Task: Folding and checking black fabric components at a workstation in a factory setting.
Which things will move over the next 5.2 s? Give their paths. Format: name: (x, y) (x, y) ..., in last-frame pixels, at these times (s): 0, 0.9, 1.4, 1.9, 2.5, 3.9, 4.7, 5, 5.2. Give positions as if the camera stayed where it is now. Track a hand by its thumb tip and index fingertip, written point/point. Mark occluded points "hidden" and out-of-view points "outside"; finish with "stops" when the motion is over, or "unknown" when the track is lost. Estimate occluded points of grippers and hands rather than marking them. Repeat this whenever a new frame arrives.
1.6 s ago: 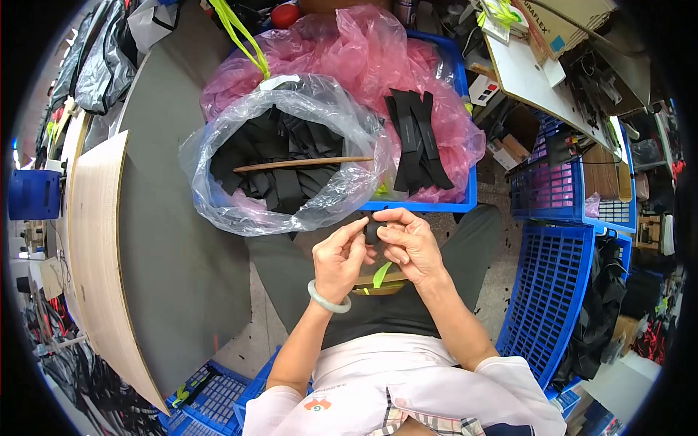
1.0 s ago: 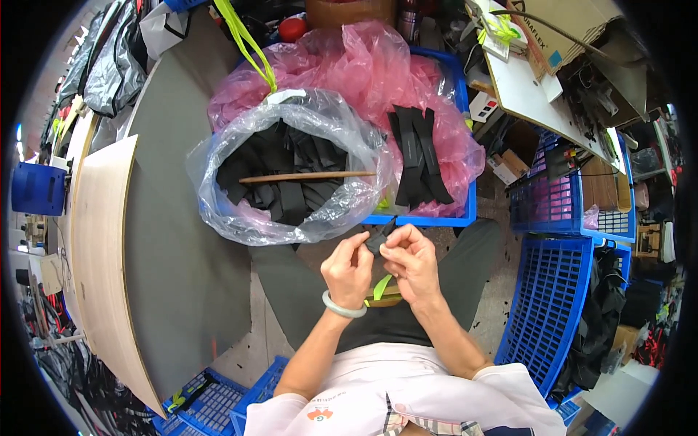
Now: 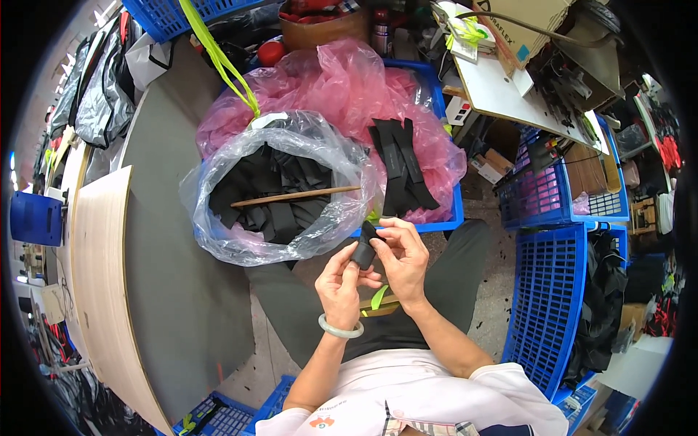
black fabric sleeve: (364, 250) (349, 264) (334, 247) (329, 251) (321, 253) (298, 240) (237, 228) (230, 230) (240, 231)
wooden stick: (296, 195) (296, 195) (296, 195) (296, 195) (296, 195) (296, 195) (307, 185) (327, 243) (330, 248)
left hand: (355, 262)/(358, 244) (345, 236)/(353, 225) (318, 225)/(334, 241) (314, 222)/(331, 229) (299, 220)/(312, 240) (288, 217)/(294, 235) (217, 211)/(229, 222) (205, 216)/(222, 226) (219, 208)/(236, 230)
right hand: (378, 243)/(382, 235) (352, 278)/(349, 273) (352, 247)/(349, 259) (360, 277)/(344, 262) (343, 272)/(329, 262) (328, 261)/(306, 245) (363, 195)/(369, 191) (397, 255)/(395, 246) (388, 268)/(388, 258)

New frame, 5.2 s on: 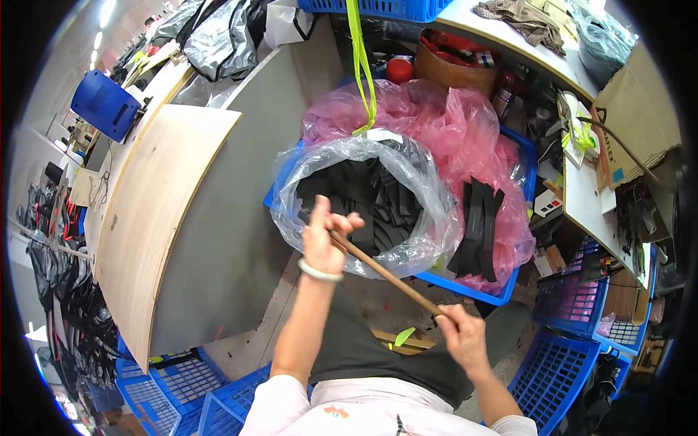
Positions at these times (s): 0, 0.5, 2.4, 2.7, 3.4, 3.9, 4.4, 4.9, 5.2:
black fabric sleeve: (328, 229) (324, 219) (347, 238) (378, 256) (360, 276) (305, 239) (307, 208) (337, 182) (332, 182)
wooden stick: (390, 277) (376, 280) (367, 208) (360, 224) stops
left hand: (318, 198)/(325, 226) (310, 188)/(331, 223) (351, 242)/(344, 254) (376, 247)/(393, 267) (368, 277)/(383, 290) (312, 237)/(324, 235) (313, 204)/(319, 203) (346, 180)/(353, 178) (337, 180)/(346, 179)
right hand: (441, 319)/(446, 311) (411, 333)/(406, 340) (412, 221)/(411, 213) (378, 225)/(385, 233) (367, 221)/(369, 224) (355, 172)/(362, 171) (386, 193)/(387, 186) (374, 183)/(373, 180) (365, 181)/(363, 179)

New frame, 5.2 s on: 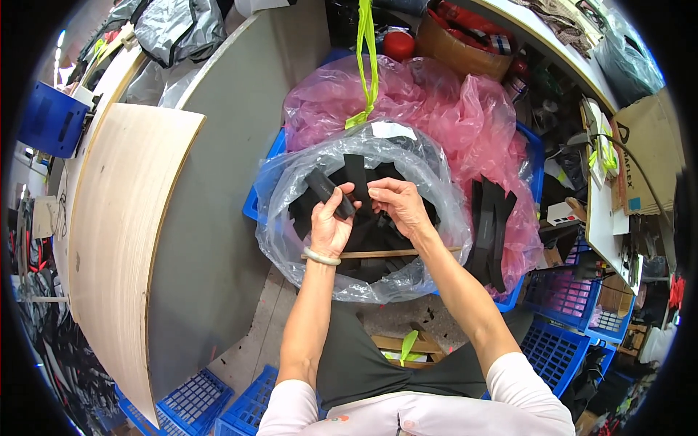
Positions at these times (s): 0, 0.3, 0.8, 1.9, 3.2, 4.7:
black fabric sleeve: (329, 192) (348, 186) (357, 192) (74, 369) (429, 322) (425, 315)
black webbing strap: (358, 183) (371, 177) (376, 180) (83, 343) (475, 322) (460, 340)
left hand: (337, 190)/(347, 187) (361, 194)/(362, 183) (368, 197)/(367, 187) (84, 363)/(85, 354) (445, 320)/(452, 318) (430, 301)/(441, 302)
right hand: (373, 192)/(369, 189) (382, 193)/(384, 183) (378, 194)/(384, 193) (414, 174)/(418, 170) (482, 335)/(493, 329) (456, 339)/(464, 341)

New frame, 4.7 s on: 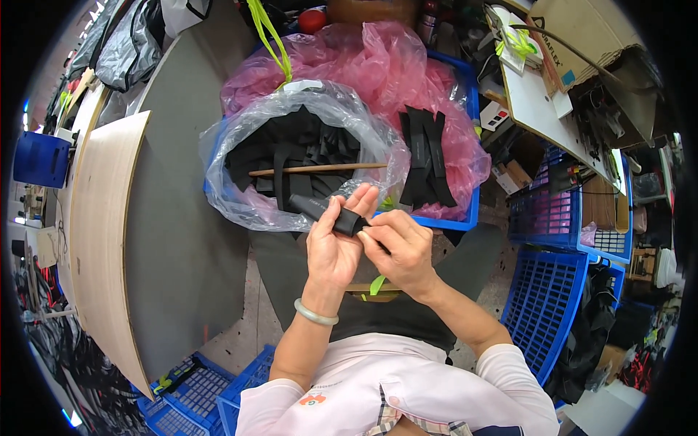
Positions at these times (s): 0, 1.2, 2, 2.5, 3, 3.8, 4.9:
black fabric sleeve: (332, 215) (342, 228) (371, 243) (377, 262) (385, 266) (393, 219) (426, 124)
black webbing strap: (372, 233) (365, 255) (387, 238) (414, 269) (396, 232) (394, 208) (428, 121)
left hand: (332, 199)/(344, 199) (334, 187)/(347, 187) (408, 253)/(393, 229) (400, 237)/(373, 245) (411, 264)/(407, 275) (405, 233)/(414, 239) (286, 187)/(282, 181)
right hand: (370, 234)/(376, 233) (361, 264)/(353, 241) (388, 273)/(383, 212) (384, 267)/(407, 267) (393, 214)/(400, 216) (399, 179)/(396, 178) (366, 150)/(366, 148)

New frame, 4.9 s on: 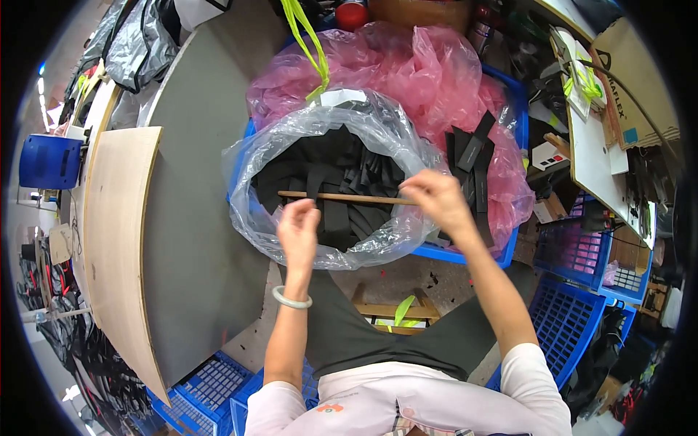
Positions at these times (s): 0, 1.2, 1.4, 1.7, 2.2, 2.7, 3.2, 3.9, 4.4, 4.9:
black fabric sleeve: hidden (381, 245) (388, 257) (403, 263) (408, 270) (427, 271) (413, 271) (400, 238) (381, 229) (396, 177)
left hand: (322, 214)/(318, 206) (370, 258)/(379, 253) (371, 264)/(385, 261) (388, 269)/(404, 264) (407, 277)/(415, 277) (430, 290)/(418, 256) (407, 265)/(402, 265) (394, 242)/(390, 241) (370, 215)/(368, 213) (391, 191)/(393, 180)
right hand: (415, 184)/(415, 182) (425, 248)/(424, 251) (428, 273)/(426, 258) (444, 280)/(445, 257) (405, 286)/(423, 269) (441, 279)/(437, 259) (427, 271)/(426, 264) (408, 237)/(408, 233) (390, 224)/(389, 224) (417, 197)/(425, 178)

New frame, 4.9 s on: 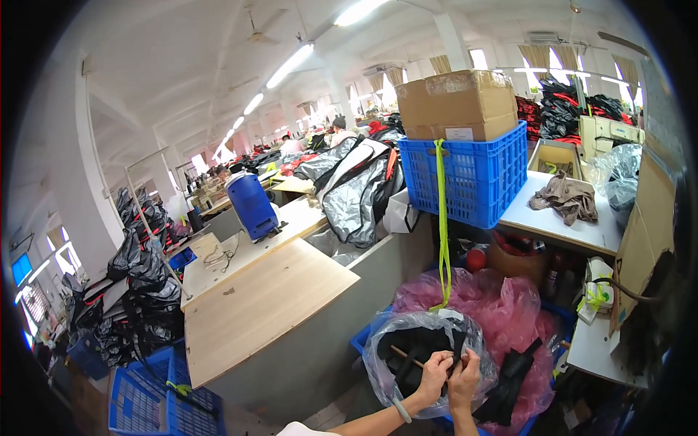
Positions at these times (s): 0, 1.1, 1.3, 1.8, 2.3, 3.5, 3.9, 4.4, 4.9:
left hand: (451, 358)/(454, 355) (457, 349)/(455, 358) (459, 349)/(459, 357) (454, 350)/(452, 360) (451, 349)/(450, 356) (443, 361)/(439, 359) (447, 356)/(456, 353) (440, 356)/(450, 346) (435, 361)/(452, 351)

